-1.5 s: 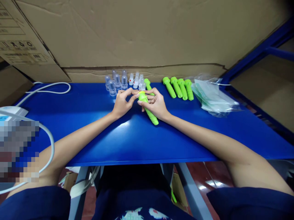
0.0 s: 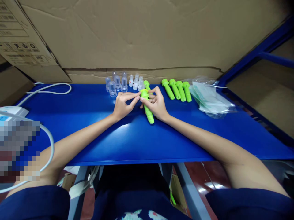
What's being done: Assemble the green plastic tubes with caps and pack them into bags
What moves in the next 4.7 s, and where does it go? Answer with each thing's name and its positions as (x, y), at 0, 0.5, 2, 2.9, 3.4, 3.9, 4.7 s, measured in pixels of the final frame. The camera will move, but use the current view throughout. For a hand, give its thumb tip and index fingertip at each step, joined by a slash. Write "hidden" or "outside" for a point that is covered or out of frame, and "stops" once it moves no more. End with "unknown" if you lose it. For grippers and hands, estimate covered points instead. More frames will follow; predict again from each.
green plastic tube: (147, 106) (147, 107) (145, 109) (139, 104) (140, 104) stops
yellow rubber ring: (144, 92) (143, 92) (141, 94) (138, 91) stops
left hand: (138, 97)/(142, 95) (139, 97)/(140, 93) (137, 97)/(138, 96) (136, 95)/(134, 91) (135, 94)/(133, 92) (136, 94)/(133, 92) (137, 94)/(133, 95)
right hand: (140, 99)/(149, 94) (139, 99)/(148, 93) (138, 100)/(145, 95) (137, 103)/(141, 92) (136, 105)/(142, 93) (136, 103)/(141, 92) (137, 102)/(138, 91)

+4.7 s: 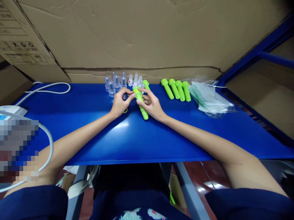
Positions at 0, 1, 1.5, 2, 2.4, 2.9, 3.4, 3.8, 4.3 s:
green plastic tube: (141, 103) (142, 102) (142, 105) (142, 105) (142, 104) (142, 105) (144, 106) (154, 89) hidden
yellow rubber ring: (137, 91) (140, 89) (139, 92) (140, 92) (140, 90) (140, 91) (141, 93) (154, 77) hidden
left hand: (136, 94)/(132, 95) (137, 95)/(136, 92) (137, 96)/(135, 93) (137, 97)/(136, 93) (137, 97)/(135, 92) (138, 96)/(137, 93) (138, 97)/(138, 95) (132, 95)/(135, 91) (127, 105)/(128, 106)
right hand: (136, 102)/(137, 91) (138, 99)/(143, 91) (134, 104)/(143, 95) (135, 103)/(145, 95) (136, 101)/(144, 95) (135, 101)/(139, 92) (136, 102)/(141, 92) (149, 84)/(155, 74) unknown

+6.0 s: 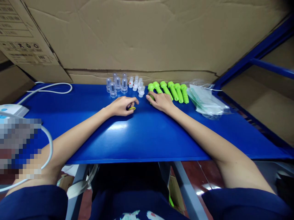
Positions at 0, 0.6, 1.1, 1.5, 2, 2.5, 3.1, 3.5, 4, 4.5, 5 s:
green plastic tube: (151, 93) (152, 84) (140, 97) (140, 101) (147, 108) (148, 109) (149, 108) (148, 107) (148, 108) (148, 106) (137, 108)
yellow rubber ring: (132, 109) (125, 93) (128, 86) (129, 90) (137, 96) (139, 96) (138, 96) (138, 96) (139, 96) (141, 94) (138, 96)
left hand: (132, 110)/(138, 106) (125, 91)/(125, 87) (129, 87)/(127, 84) (133, 90)/(128, 85) (139, 100)/(135, 90) (139, 100)/(134, 94) (139, 97)/(132, 94) (141, 97)/(132, 95) (141, 97)/(133, 96) (138, 98)/(139, 90) (139, 100)/(142, 94)
right hand: (147, 96)/(149, 96) (150, 95)/(147, 89) (143, 108)/(137, 104) (143, 110)/(136, 104) (137, 106)/(135, 91) (136, 107)/(134, 95) (136, 103)/(135, 96) (136, 104)/(140, 98) (136, 104)/(142, 98) stops

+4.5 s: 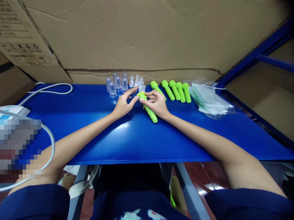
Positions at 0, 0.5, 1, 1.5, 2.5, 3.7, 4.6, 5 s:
left hand: (139, 98)/(139, 89) (139, 100)/(142, 93) (134, 98)/(141, 95) (134, 98)/(138, 91) (136, 97)/(139, 97) (136, 100)/(138, 100) (136, 100)/(138, 98) (135, 100)/(136, 97)

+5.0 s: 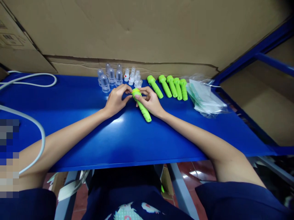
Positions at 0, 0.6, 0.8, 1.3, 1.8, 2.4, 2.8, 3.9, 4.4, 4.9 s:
green plastic tube: (142, 105) (143, 105) (142, 104) (142, 103) (142, 103) (143, 102) (143, 99) (145, 99) (142, 103) (143, 105)
yellow rubber ring: (136, 92) (136, 91) (136, 90) (135, 90) (135, 90) (137, 88) (140, 84) (143, 85) (138, 89) (136, 93)
left hand: (130, 96)/(131, 94) (130, 94)/(131, 93) (131, 94)/(131, 93) (130, 94)/(130, 94) (130, 95)/(131, 94) (129, 97)/(133, 95) (130, 98)/(135, 91) (133, 104)/(142, 91) (135, 97)/(135, 88) (137, 98)/(133, 93)
right hand: (135, 96)/(138, 91) (134, 98)/(137, 90) (134, 98)/(138, 90) (136, 95)/(136, 92) (137, 94)/(137, 91) (137, 93)/(139, 87) (140, 90)/(142, 85) (143, 89)/(144, 82) (135, 97)/(140, 88) (132, 103)/(139, 91)

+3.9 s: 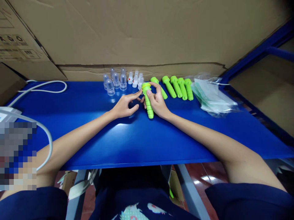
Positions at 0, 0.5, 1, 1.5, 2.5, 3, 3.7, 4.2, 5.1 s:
green plastic tube: (148, 101) (146, 105) (147, 107) (147, 108) (146, 105) (147, 106) (148, 103) stops
yellow rubber ring: (146, 87) (141, 92) (140, 95) (141, 95) (141, 92) stops
left hand: (137, 106)/(146, 93) (139, 99)/(139, 91) (141, 100)/(137, 95) (141, 100)/(138, 96) (137, 98)/(136, 93) (140, 101)/(136, 96) (135, 102)/(140, 92) (134, 101)/(137, 92) (134, 103)/(139, 94)
right hand: (146, 91)/(147, 85) (139, 99)/(144, 90) (137, 105)/(142, 93) (136, 104)/(144, 93) (137, 101)/(146, 93) (137, 102)/(147, 94) (139, 95)/(147, 91) (142, 93)/(142, 93) (143, 94)/(143, 95)

